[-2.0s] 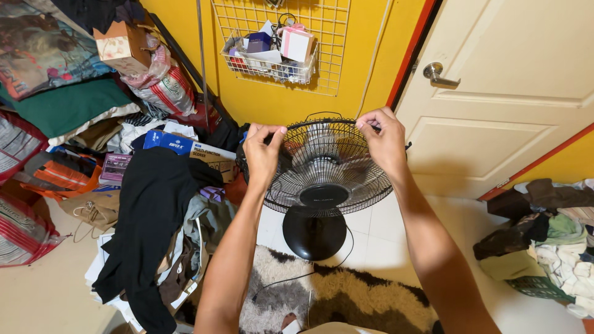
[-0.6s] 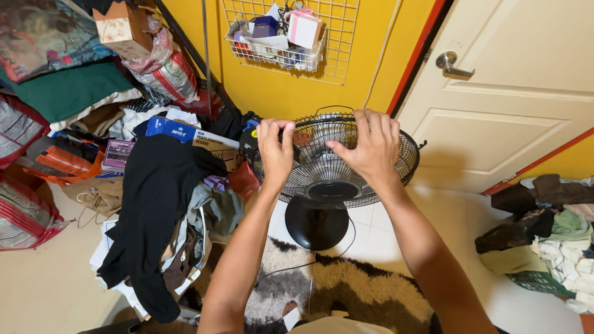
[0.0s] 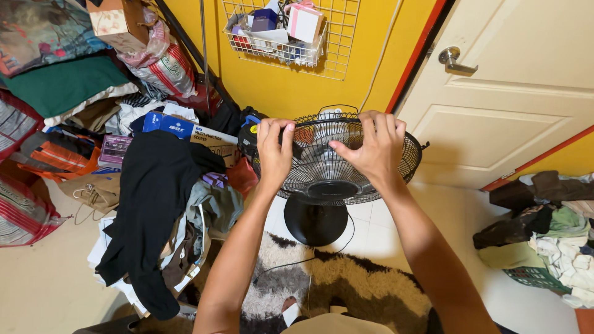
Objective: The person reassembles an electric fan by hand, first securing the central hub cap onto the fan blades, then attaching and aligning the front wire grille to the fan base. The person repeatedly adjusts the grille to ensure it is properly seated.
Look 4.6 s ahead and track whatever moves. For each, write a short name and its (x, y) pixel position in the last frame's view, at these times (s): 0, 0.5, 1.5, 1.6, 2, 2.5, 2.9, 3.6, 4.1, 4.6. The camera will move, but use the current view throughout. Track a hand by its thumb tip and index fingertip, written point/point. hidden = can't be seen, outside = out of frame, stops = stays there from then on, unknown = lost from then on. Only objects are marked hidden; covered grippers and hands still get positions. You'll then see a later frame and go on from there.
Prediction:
electric stand fan with black wire grille: (332, 165) (330, 165) (332, 163) (332, 163) (333, 162) (334, 162) (336, 162) (334, 163) (339, 164) (358, 169)
left hand: (292, 125)/(291, 124) (240, 150)/(239, 140) (240, 143)/(266, 143) (241, 143)/(267, 142) (245, 142)/(267, 143) (252, 145)/(268, 143) (255, 144)/(270, 142) (251, 134)/(271, 135) (325, 129)/(316, 108) (331, 130)/(329, 127)
right hand: (328, 142)/(362, 119) (333, 143)/(361, 119) (331, 141)/(364, 117) (331, 141)/(364, 117) (329, 142)/(364, 117) (329, 142)/(364, 117) (328, 140)/(366, 116) (329, 140)/(365, 116) (332, 146)/(369, 122) (431, 145)/(434, 128)

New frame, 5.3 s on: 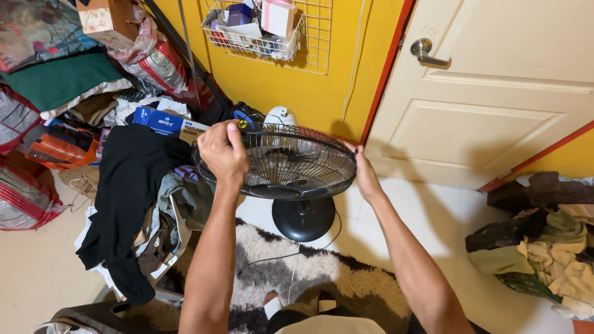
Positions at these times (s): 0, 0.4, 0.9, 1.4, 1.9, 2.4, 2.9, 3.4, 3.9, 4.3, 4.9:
electric stand fan with black wire grille: (278, 167) (277, 166) (279, 168) (278, 168) (275, 168) (272, 166) (275, 167) (282, 168) (283, 169) (270, 176) (262, 177)
left hand: (231, 124)/(236, 123) (228, 124)/(234, 126) (229, 126)/(236, 127) (224, 126)/(230, 126) (184, 147)/(204, 142) (189, 153)/(208, 145) (191, 152)/(211, 146) (212, 175)/(221, 168) (257, 187)/(267, 179) (268, 186)/(281, 176) (274, 184)/(284, 176)
right hand: (361, 147)/(340, 142) (359, 147)/(339, 145) (349, 147)/(335, 145) (346, 146)/(334, 142) (355, 146)/(342, 144) (353, 148)/(340, 144) (357, 152)/(341, 149) (372, 165)/(357, 168) (348, 188)/(349, 177) (347, 186)/(349, 178) (352, 183)/(354, 178)

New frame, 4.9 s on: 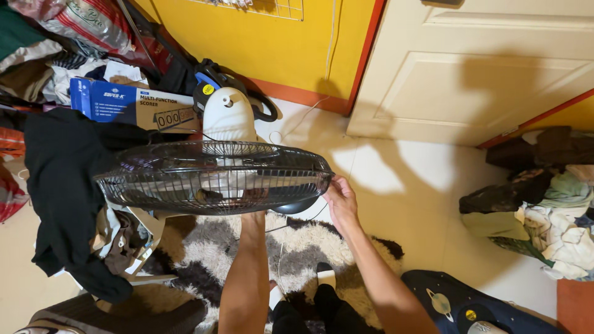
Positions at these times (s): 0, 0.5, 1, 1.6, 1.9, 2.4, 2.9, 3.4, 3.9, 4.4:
electric stand fan with black wire grille: (216, 179) (213, 176) (215, 178) (213, 178) (213, 179) (214, 180) (215, 176) (214, 177) (225, 177) (233, 172)
left hand: (237, 179)/(249, 168) (237, 178)/(247, 167) (237, 179)/(248, 169) (238, 177)/(248, 168) (238, 177)/(249, 167) (239, 174)/(249, 166) (242, 175)/(251, 167) (242, 175)/(251, 168) (207, 201)/(217, 189) (104, 176)/(124, 164)

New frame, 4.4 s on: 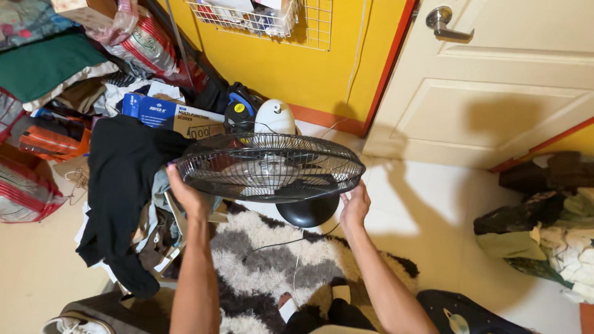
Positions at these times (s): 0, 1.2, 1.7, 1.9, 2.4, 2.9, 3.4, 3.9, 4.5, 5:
electric stand fan with black wire grille: (270, 170) (256, 177) (281, 163) (282, 163) (278, 163) (280, 162) (274, 161) (270, 164) stops
left hand: (167, 167)/(183, 158) (175, 162)/(190, 154) (224, 178)/(234, 172) (237, 180)/(241, 171) (238, 179)/(230, 174) (230, 176)/(236, 171) (229, 175)/(247, 168) (226, 171)/(246, 164) (224, 168)/(249, 165) (216, 165)/(230, 162)
right hand: (360, 183)/(353, 175) (207, 180)/(217, 140) (223, 157)/(233, 135) (220, 153)/(234, 136) (217, 149)/(236, 134) (224, 146)/(239, 133) (223, 149)/(232, 133) (223, 147)/(233, 131) (214, 150)/(228, 136) (228, 167)/(233, 141)

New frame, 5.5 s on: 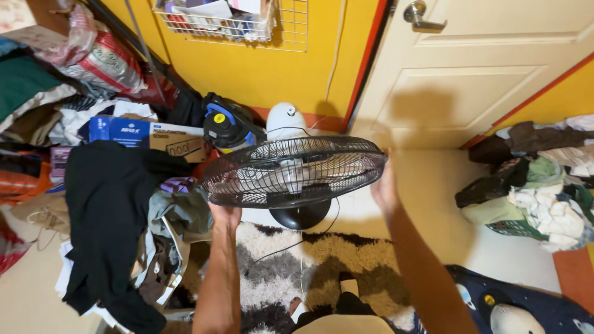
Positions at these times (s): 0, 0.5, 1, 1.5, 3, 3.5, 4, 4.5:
electric stand fan with black wire grille: (293, 173) (290, 171) (291, 169) (280, 184) (283, 176) (282, 176) (289, 172) (291, 167)
left hand: (213, 179)/(222, 167) (215, 187)/(223, 168) (191, 188)/(203, 173) (207, 169)/(202, 143) (217, 192)/(187, 162) (190, 182)/(185, 161) (180, 169)/(202, 157) (191, 163)/(207, 157)
right hand: (389, 151)/(375, 149) (376, 158)/(363, 154) (394, 149)/(375, 140) (333, 154)/(340, 130) (375, 147)/(369, 139) (375, 136)/(370, 139) (396, 131)/(363, 131) (388, 128)/(365, 135)

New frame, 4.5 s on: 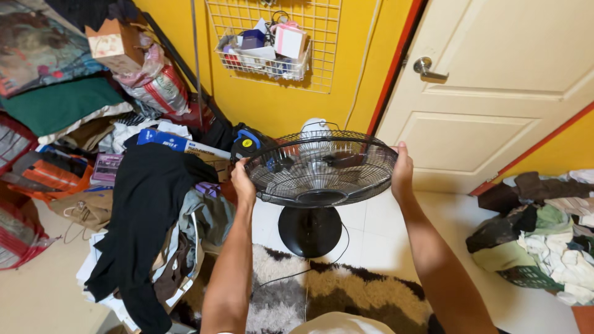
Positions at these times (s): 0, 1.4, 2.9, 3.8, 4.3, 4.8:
left hand: (240, 161)/(251, 159) (236, 152)/(251, 154) (273, 157)/(259, 135) (387, 145)/(360, 136) (384, 146)/(360, 136) (320, 148)/(305, 130)
right hand: (404, 144)/(384, 151) (406, 142)/(388, 147) (389, 184)/(383, 180) (374, 189)/(361, 190) (374, 194)/(367, 189) (381, 184)/(366, 186)

